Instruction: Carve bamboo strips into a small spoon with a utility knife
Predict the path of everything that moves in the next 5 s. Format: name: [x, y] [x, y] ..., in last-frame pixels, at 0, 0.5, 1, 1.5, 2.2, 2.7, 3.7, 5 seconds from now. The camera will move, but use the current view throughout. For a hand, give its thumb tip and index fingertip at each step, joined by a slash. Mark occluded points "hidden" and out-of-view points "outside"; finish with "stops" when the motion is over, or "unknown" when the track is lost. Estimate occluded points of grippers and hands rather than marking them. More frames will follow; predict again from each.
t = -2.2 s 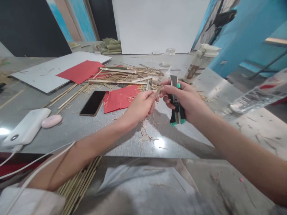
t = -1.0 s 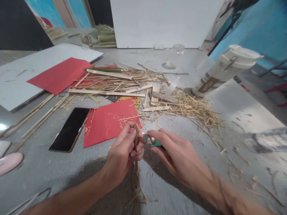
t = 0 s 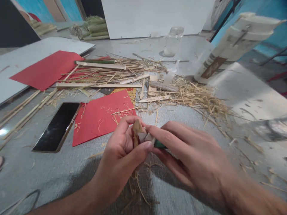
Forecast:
left hand: [155, 140]/[144, 131] [156, 142]/[144, 130] [156, 140]/[149, 128] [156, 141]/[150, 129] [158, 140]/[149, 128] [157, 141]/[150, 128] stops

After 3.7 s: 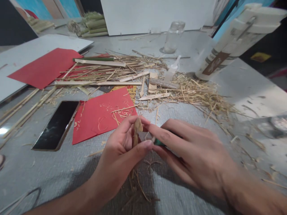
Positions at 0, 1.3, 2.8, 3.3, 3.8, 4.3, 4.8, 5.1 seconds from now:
carved bamboo strip: [135, 142] [135, 143] [135, 143] [135, 143] [135, 143] [135, 144] [135, 143] [130, 146]
green and black utility knife: [158, 142] [160, 144] [159, 144] [159, 144] [159, 144] [160, 145] [166, 142] [180, 131]
left hand: [157, 138]/[151, 126] [160, 140]/[151, 127] [157, 141]/[152, 126] [155, 139]/[150, 130] [155, 139]/[152, 130] [158, 141]/[151, 129] [155, 137]/[152, 127] [134, 118]/[142, 121]
right hand: [153, 146]/[148, 134] [155, 147]/[149, 138] [155, 147]/[149, 138] [155, 146]/[148, 137] [155, 145]/[150, 139] [155, 146]/[149, 138] [160, 144]/[152, 136] [169, 129]/[160, 126]

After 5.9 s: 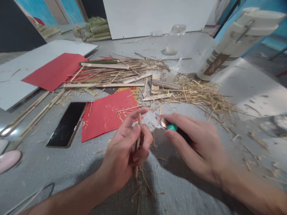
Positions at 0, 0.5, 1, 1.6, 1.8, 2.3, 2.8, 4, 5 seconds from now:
carved bamboo strip: [138, 143] [140, 143] [138, 146] [154, 148] [156, 149] [152, 145] [143, 152] [141, 156] [150, 132]
green and black utility knife: [178, 130] [176, 133] [175, 134] [173, 137] [169, 142] [173, 137] [178, 153] [174, 157] [170, 156]
left hand: [144, 119]/[149, 113] [143, 120]/[153, 115] [142, 121]/[146, 130] [146, 124]/[145, 126] [147, 126]/[146, 129] [147, 124]/[143, 127] [150, 129]/[143, 120] [153, 131]/[152, 136] [157, 131]/[157, 152]
right hand: [167, 130]/[160, 127] [165, 133]/[156, 128] [162, 132]/[154, 127] [161, 136]/[155, 133] [159, 143]/[155, 140] [161, 137]/[154, 136] [153, 132]/[162, 141] [157, 133]/[161, 149] [159, 130]/[165, 147]

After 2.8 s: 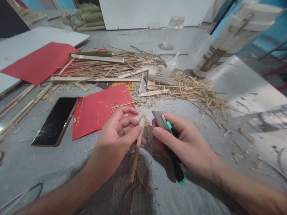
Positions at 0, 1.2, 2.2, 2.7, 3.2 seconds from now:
carved bamboo strip: [137, 149] [134, 153] [144, 128] [145, 129] [145, 130]
green and black utility knife: [171, 149] [167, 153] [164, 153] [164, 154] [163, 155]
left hand: [144, 125]/[137, 116] [147, 127]/[146, 133] [151, 128]/[151, 149] [151, 131]/[151, 152] [152, 130]/[153, 149]
right hand: [147, 128]/[156, 137] [151, 130]/[155, 146] [154, 126]/[159, 144] [155, 127]/[157, 145] [154, 129]/[155, 145]

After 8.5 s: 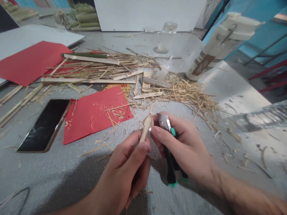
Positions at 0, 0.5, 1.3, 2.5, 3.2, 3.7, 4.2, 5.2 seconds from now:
carved bamboo strip: [144, 136] [145, 138] [139, 137] [113, 122] [113, 126] [113, 127] [115, 129] [117, 127]
green and black utility knife: [169, 151] [172, 144] [178, 135] [168, 155] [167, 161] [167, 162] [168, 164] [169, 167]
left hand: [152, 138]/[152, 154] [160, 139]/[155, 157] [150, 134]/[153, 137] [135, 127]/[139, 132] [135, 130]/[141, 141] [136, 131]/[141, 140] [137, 132]/[144, 145] [138, 134]/[145, 144]
right hand: [150, 125]/[153, 140] [154, 128]/[149, 120] [170, 111]/[162, 109] [152, 123]/[140, 135] [147, 127]/[146, 162] [147, 125]/[128, 133] [144, 126]/[129, 142] [142, 130]/[142, 154]

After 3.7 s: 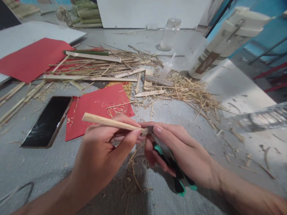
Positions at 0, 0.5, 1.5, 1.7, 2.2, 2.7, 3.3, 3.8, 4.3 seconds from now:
carved bamboo strip: [115, 124] [116, 126] [118, 124] [118, 125] [118, 123] [120, 124] [121, 124] [118, 128] [125, 169]
green and black utility knife: [169, 160] [170, 161] [170, 165] [171, 166] [169, 165] [171, 166] [171, 168] [173, 165] [173, 151]
left hand: [138, 128]/[143, 138] [139, 130]/[146, 142] [140, 132]/[147, 141] [140, 131]/[146, 142] [141, 129]/[146, 135] [142, 131]/[148, 136] [143, 131]/[148, 140] [141, 131]/[148, 138] [144, 146]/[158, 142]
right hand: [149, 123]/[129, 131] [146, 124]/[130, 139] [144, 128]/[143, 152] [144, 126]/[143, 151] [149, 122]/[150, 160] [146, 126]/[147, 152] [143, 126]/[144, 152] [151, 119]/[131, 127] [150, 132]/[149, 128]

